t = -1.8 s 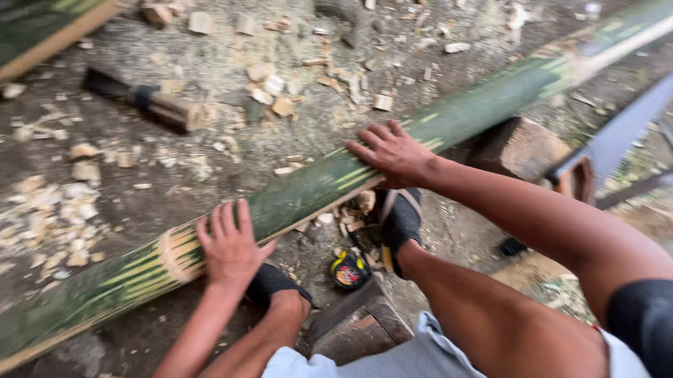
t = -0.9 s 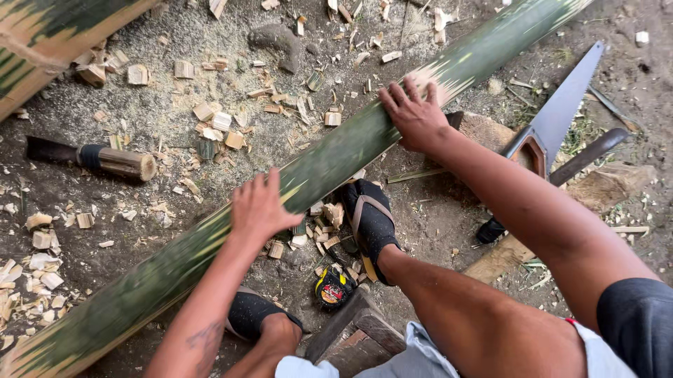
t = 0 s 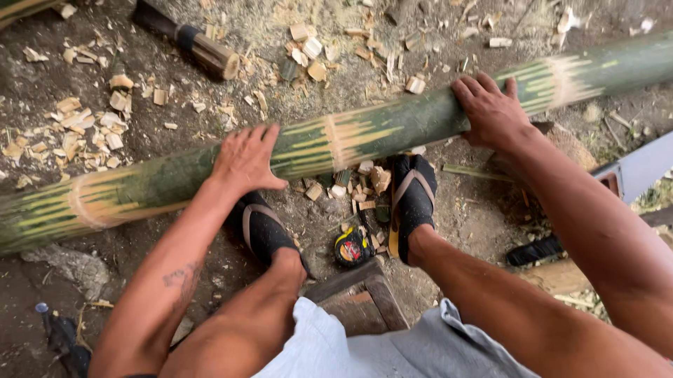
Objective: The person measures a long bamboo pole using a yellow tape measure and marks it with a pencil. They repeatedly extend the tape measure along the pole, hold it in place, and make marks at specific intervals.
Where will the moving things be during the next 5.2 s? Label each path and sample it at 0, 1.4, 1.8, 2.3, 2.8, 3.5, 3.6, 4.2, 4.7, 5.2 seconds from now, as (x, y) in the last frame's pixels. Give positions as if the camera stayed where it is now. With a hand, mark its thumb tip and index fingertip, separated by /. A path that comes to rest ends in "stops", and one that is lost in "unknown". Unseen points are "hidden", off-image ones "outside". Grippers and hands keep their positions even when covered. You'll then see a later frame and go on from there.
long green bamboo pole: (342, 140) (449, 180) (435, 207) (425, 191) (442, 168) (442, 168) (436, 135) (444, 102) (454, 113) (453, 108)
yellow and black tape measure: (352, 247) (352, 247) (352, 247) (372, 264) (363, 261) (291, 170) (291, 158) (256, 136) (271, 161) (274, 158)
left hand: (281, 190)/(271, 127) (326, 206)/(313, 136) (327, 204)/(314, 136) (323, 187)/(314, 143) (309, 196)/(301, 149) (297, 130)/(306, 128) (296, 126)/(285, 116) (275, 122)/(259, 119) (279, 152)/(259, 143) (281, 149)/(262, 144)
right hand: (462, 142)/(452, 81) (502, 193)/(497, 140) (467, 171)/(466, 141) (375, 264)/(370, 231) (361, 266)/(363, 235) (332, 146)/(343, 115) (356, 161)/(359, 104) (376, 135)/(352, 83) (378, 160)/(351, 102) (375, 149)/(350, 95)

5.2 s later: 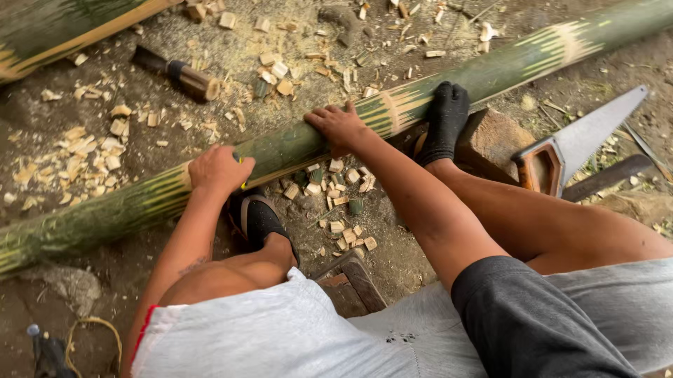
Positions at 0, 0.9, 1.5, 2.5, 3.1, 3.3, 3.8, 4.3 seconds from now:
long green bamboo pole: (387, 113) (388, 111) (415, 109) stops
yellow and black tape measure: (239, 168) (229, 165) (290, 142) (270, 172) (334, 158) (278, 169) (305, 163) (214, 193)
left hand: (246, 162)/(231, 162) (237, 140)/(225, 151) (296, 107)/(304, 118) (303, 150)/(293, 168) (359, 137)/(351, 150) (315, 149)/(303, 168) (339, 146)/(332, 158) (250, 178)/(242, 189)
right hand: (332, 158)/(304, 115) (333, 158)/(302, 114) (295, 112)/(297, 115) (410, 102)/(396, 114) (428, 101)/(412, 113) (476, 96)/(461, 104) (464, 95)/(448, 103) (525, 82)/(508, 90)

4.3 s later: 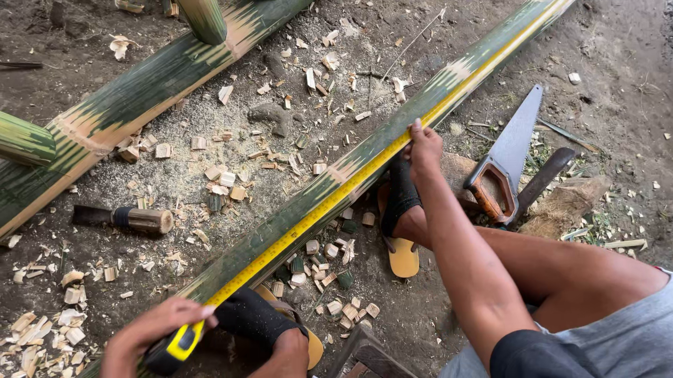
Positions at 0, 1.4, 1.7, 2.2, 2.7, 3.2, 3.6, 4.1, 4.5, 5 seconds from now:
yellow and black tape measure: (177, 347) (369, 196) (383, 185) (391, 179) (395, 176) (308, 213) (235, 271) (227, 285) (183, 322) outside
left hand: (209, 314)/(206, 326) (384, 169)/(378, 179) (397, 158)/(388, 165) (405, 154)/(395, 158) (408, 151)/(398, 156) (326, 185)/(320, 194) (250, 239)/(236, 248) (236, 254)/(219, 264) (196, 286)/(187, 293) outside
right hand: (418, 121)/(408, 131) (464, 88)/(454, 94) (465, 87)/(454, 94) (465, 88)/(453, 95) (465, 87)/(454, 91) (386, 117)/(382, 126) (328, 155)/(333, 175) (316, 170)/(334, 150) (250, 222)/(247, 201) (133, 367)/(114, 366)

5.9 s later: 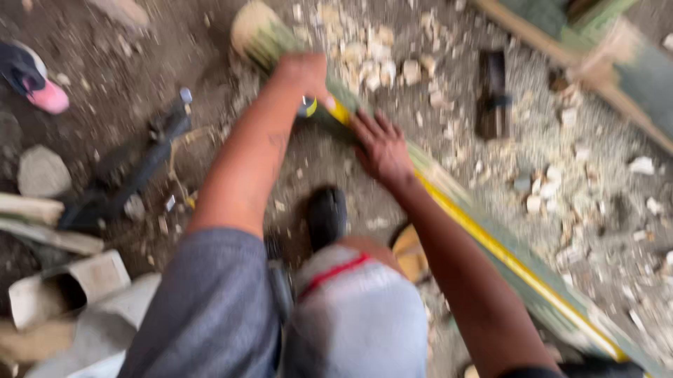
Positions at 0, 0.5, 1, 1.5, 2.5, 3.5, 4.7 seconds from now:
yellow and black tape measure: (303, 105) (266, 84) (231, 29) (183, 9) stops
left hand: (329, 113)/(312, 84) (300, 85)/(282, 56) (259, 32)/(239, 9) (248, 20)/outside (235, 11)/outside (227, 5)/outside (237, 16)/outside
right hand: (352, 154)/(349, 122) (350, 133)/(339, 108) (328, 100)/(324, 78) (326, 99)/(322, 76) (325, 94)/(320, 71) stops

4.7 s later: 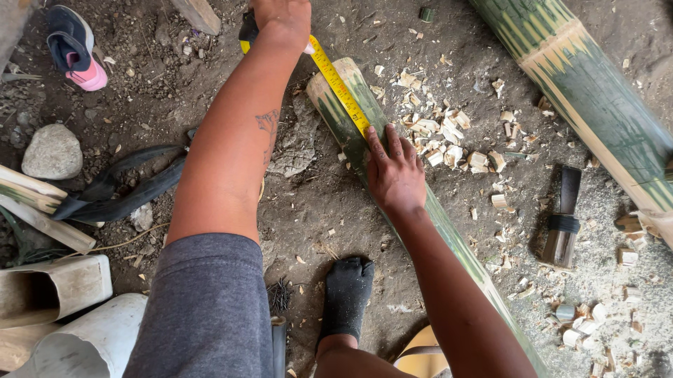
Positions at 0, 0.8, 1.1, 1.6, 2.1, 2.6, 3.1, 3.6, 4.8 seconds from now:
yellow and black tape measure: (250, 34) (261, 43) (261, 42) (261, 44) (265, 46) (265, 45) (264, 45) (294, 66) (492, 377)
left hand: (304, 51)/(288, 19) (307, 47)/(298, 21) (306, 48)/(298, 22) (306, 51)/(298, 24) (308, 50)/(302, 24) (308, 48)/(303, 25) (306, 45)/(300, 28) (340, 85)/(332, 61) outside/(515, 374)

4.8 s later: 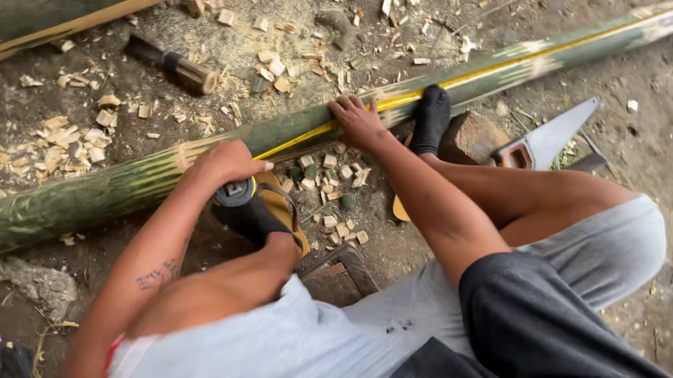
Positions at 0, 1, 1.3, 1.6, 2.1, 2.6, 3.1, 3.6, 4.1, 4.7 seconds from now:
long green bamboo pole: (379, 108) (379, 108) (379, 108) (379, 108) (379, 108) (379, 108) (379, 108) (379, 108) (382, 122) (319, 146)
yellow and black tape measure: (236, 190) (318, 152) (305, 151) (307, 157) (317, 168) (331, 176) (350, 197) (403, 175) (398, 138) hidden
left hand: (269, 169)/(242, 166) (348, 125)/(322, 132) (336, 134)/(313, 131) (341, 139)/(313, 136) (352, 158)/(337, 168) (366, 165)/(348, 178) (378, 183)/(366, 196) (420, 139)/(408, 138) (371, 120)/(382, 95) (301, 172)/(298, 118)
right hand: (342, 143)/(332, 103) (512, 93)/(510, 79) (469, 126)/(475, 114) (458, 133)/(469, 121) (460, 133)/(457, 136) (446, 139)/(440, 142) (444, 147)/(433, 150) (421, 152)/(401, 153) (398, 142)/(403, 96) (336, 159)/(324, 110)

